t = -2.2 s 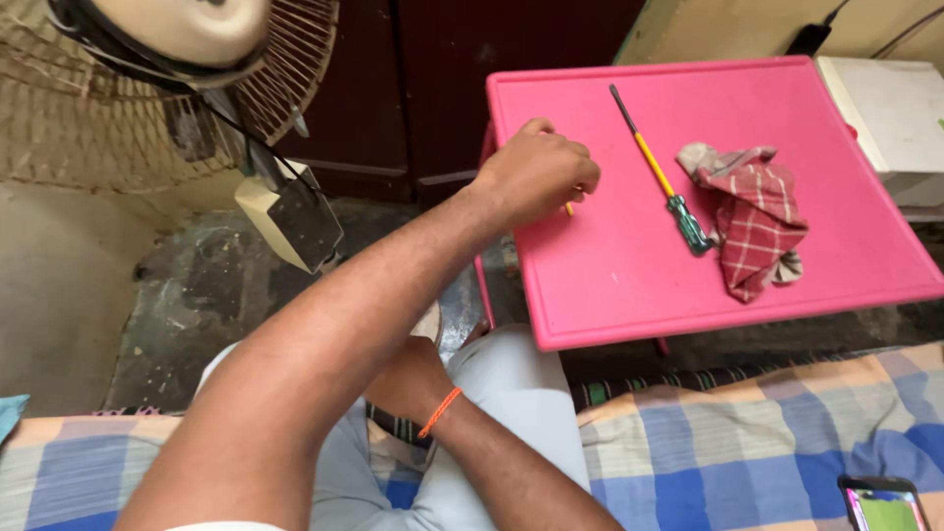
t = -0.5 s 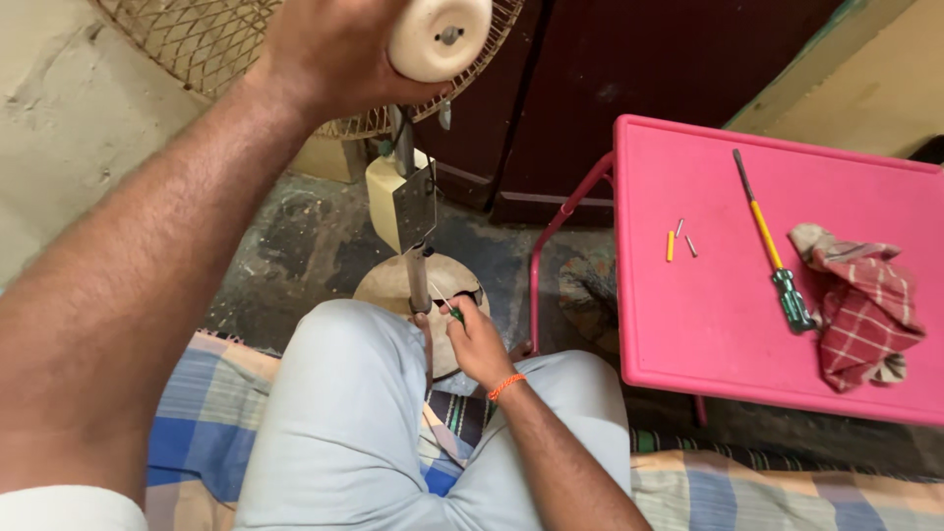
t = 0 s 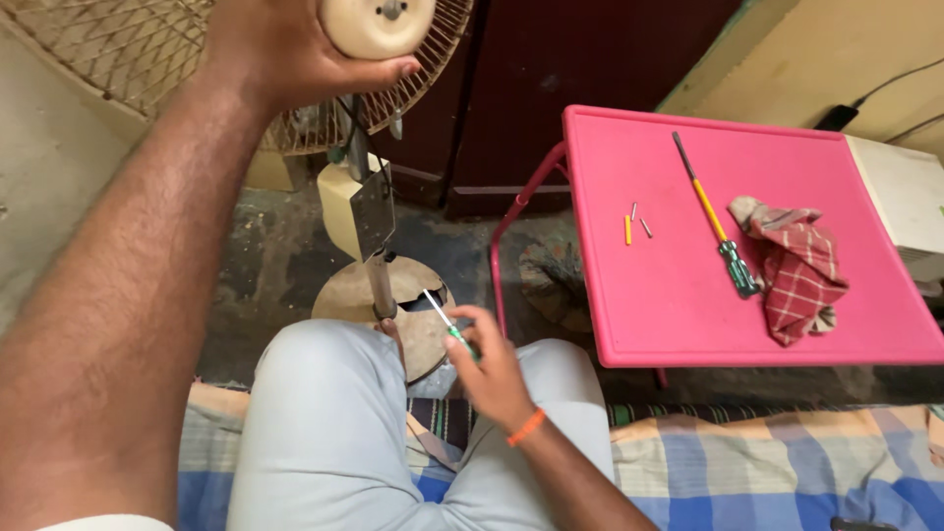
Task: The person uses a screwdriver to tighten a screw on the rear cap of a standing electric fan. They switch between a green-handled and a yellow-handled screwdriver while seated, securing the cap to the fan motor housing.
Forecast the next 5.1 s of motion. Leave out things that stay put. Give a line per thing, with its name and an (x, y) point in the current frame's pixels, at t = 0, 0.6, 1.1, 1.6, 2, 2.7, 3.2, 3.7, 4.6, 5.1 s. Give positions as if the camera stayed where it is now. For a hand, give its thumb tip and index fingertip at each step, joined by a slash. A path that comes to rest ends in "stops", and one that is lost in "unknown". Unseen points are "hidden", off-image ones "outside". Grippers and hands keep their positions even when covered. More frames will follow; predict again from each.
long yellow-shafted screwdriver: (712, 218) (712, 218) (713, 224) (569, 200) (543, 197) (556, 173) (595, 133) (574, 133) (696, 109) (637, 108)
small green screwdriver: (451, 327) (677, 300) (657, 234) stops
cream pedestal fan: (347, 103) (348, 110) (354, 100) (354, 103) (349, 109) (355, 107) (356, 107) (350, 104) (350, 92) (357, 82)
left hand: (393, 81)/outside (393, 80)/outside (404, 80)/outside (410, 81)/outside (411, 81)/outside (412, 79)/outside (423, 74)/outside (422, 69)/outside (426, 63)/outside (454, 61)/(435, 43)
right hand: (449, 342)/(450, 317) (662, 307)/(679, 293) (723, 258)/(743, 250) (618, 271)/(621, 246) (587, 261)/(594, 237) (614, 248)/(632, 217) (667, 202)/(660, 186) (641, 214)/(663, 165) (771, 181)/(839, 186) (711, 148)/(727, 198)

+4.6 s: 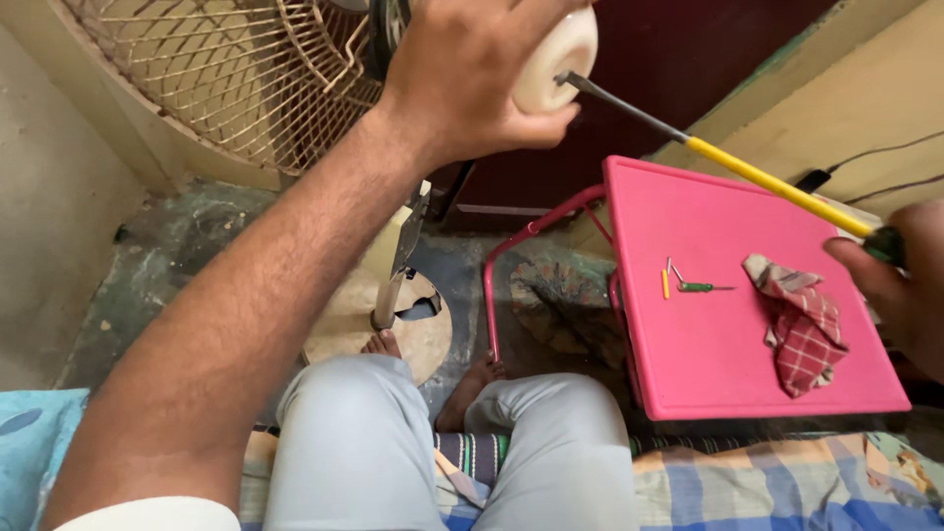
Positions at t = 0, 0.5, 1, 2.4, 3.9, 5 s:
long yellow-shafted screwdriver: (760, 177) (740, 179) (744, 186) (767, 153) (735, 158) (736, 171)
cream pedestal fan: (420, 111) (427, 100) (416, 101) (420, 93) (419, 102) (419, 83)
left hand: (555, 110)/(588, 9) (590, 115)/(566, 90) (586, 110)/(587, 72) (584, 94)/(570, 60) (581, 86)/(565, 71) (579, 98)/(580, 60)
right hand: (827, 254)/(888, 267) (816, 231)/(818, 276) (794, 243)/(820, 258) (816, 206)/(825, 216) (838, 187)/(792, 197) (785, 221)/(801, 226)

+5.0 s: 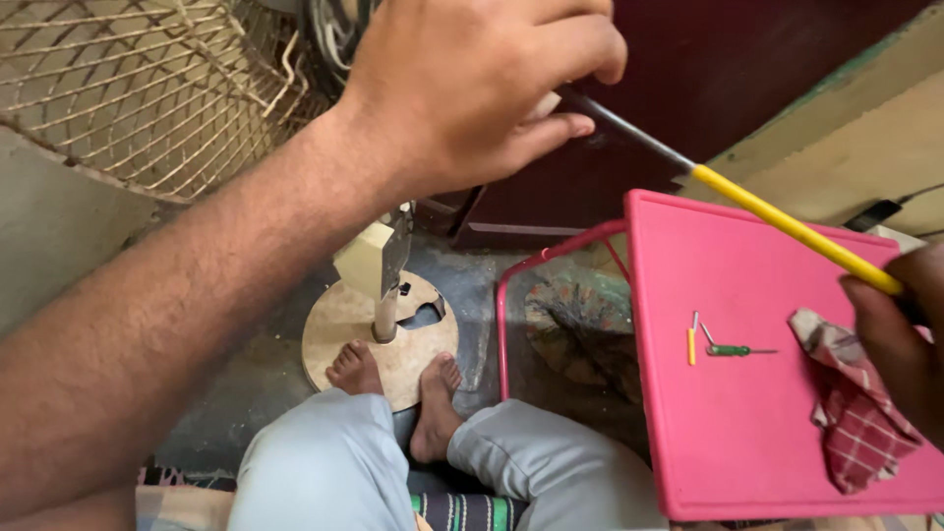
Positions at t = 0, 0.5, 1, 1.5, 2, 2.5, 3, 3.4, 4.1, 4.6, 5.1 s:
long yellow-shafted screwdriver: (782, 221) (742, 222) (756, 246) (750, 235) (729, 196) (727, 214) (713, 239) (697, 252) (723, 251) (724, 255) (714, 212)
cream pedestal fan: (386, 103) (385, 127) stops
left hand: (562, 139)/(559, 93) (626, 108)/(633, 145) (687, 101)/(596, 183) (814, 101)/(715, 216) (760, 110)/(690, 215) (788, 148)/(678, 216) (678, 126)/(665, 189) (596, 100)/(614, 145) (605, 101)/(627, 146) (602, 105)/(623, 149) (465, 204)/(428, 180)
right hand: (845, 288)/(867, 297) (829, 310)/(894, 333) (826, 306)/(877, 315) (843, 317)/(876, 323) (878, 273)/(891, 349) (839, 279)/(880, 326) (800, 309)/(839, 390) (787, 313)/(782, 390) (824, 307)/(829, 371) (804, 312)/(798, 371) (831, 292)/(852, 379)

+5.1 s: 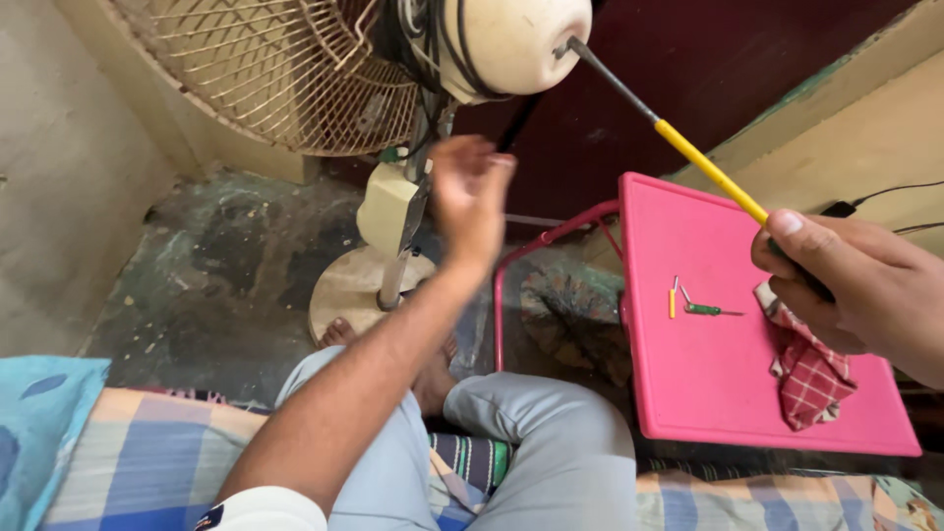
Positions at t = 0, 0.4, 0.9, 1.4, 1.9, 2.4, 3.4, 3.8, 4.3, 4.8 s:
long yellow-shafted screwdriver: (705, 165) (702, 172) (701, 176) (701, 178) (697, 179) (713, 169) (746, 143) (706, 169) (667, 175) (676, 193)
cream pedestal fan: (431, 96) (445, 83) (442, 81) (443, 79) (445, 82) (444, 80) (451, 82) (449, 76) (444, 63) (463, 72)
left hand: (506, 157)/(475, 138) (471, 110)/(441, 85) (481, 73)/(468, 56) (481, 73)/(472, 51) (485, 75)/(474, 48) (487, 77)/(477, 57) (477, 73)/(470, 79) (483, 97)/(449, 57) (576, 109)/(580, 55) (567, 113)/(551, 70)
right hand: (787, 221)/(800, 287) (790, 230)/(792, 289) (786, 233)/(786, 290) (779, 236)/(792, 294) (752, 237)/(761, 285) (762, 231)/(786, 255) (808, 194)/(865, 210) (752, 233)/(767, 233) (717, 234)/(704, 222) outside/(840, 328)

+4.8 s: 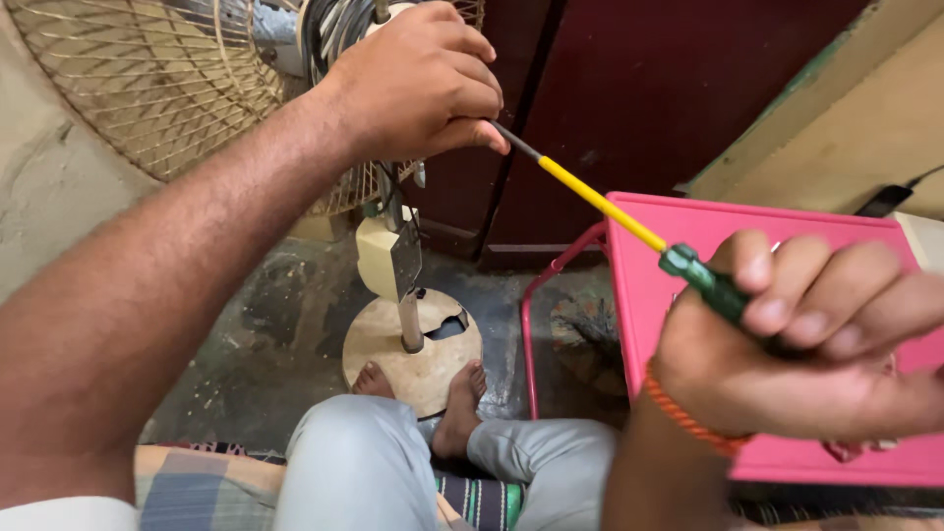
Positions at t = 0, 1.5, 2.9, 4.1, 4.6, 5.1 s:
long yellow-shafted screwdriver: (619, 217) (635, 221) (649, 215) (652, 155) (606, 175) (603, 211)
left hand: (500, 154)/(479, 115) (506, 141)/(488, 120) (621, 222)/(604, 183) (486, 246)/(450, 212) (410, 234)/(356, 210) (409, 258)/(367, 209)
right hand: outside/(829, 352) (900, 338)/(789, 325) (850, 327)/(768, 315) (792, 230)/(793, 271) (863, 264)/(766, 280) (943, 328)/(795, 362)

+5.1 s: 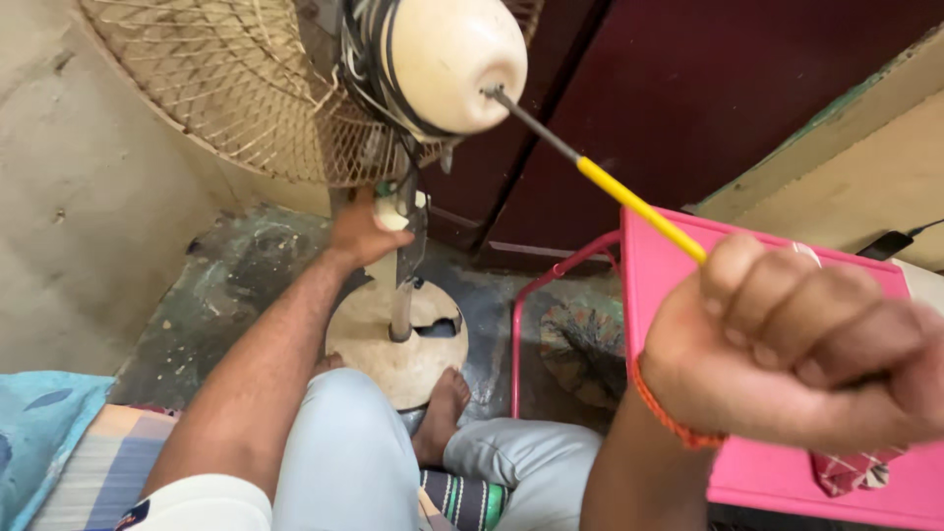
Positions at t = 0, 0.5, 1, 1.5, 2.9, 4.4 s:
long yellow-shafted screwdriver: (640, 208) (629, 300) (624, 333) (619, 312) (585, 336) (685, 327)
cream pedestal fan: (413, 125) (419, 157) (429, 164) (431, 153) (366, 180) (419, 170)
left hand: (409, 237)/(371, 181) (410, 268)/(387, 208) (414, 275)/(391, 218) (414, 263)/(393, 204) (588, 327)/(546, 279) (522, 107)/(526, 76)
right hand: outside/(811, 372) outside/(795, 509) outside outside outside outside/(902, 528)

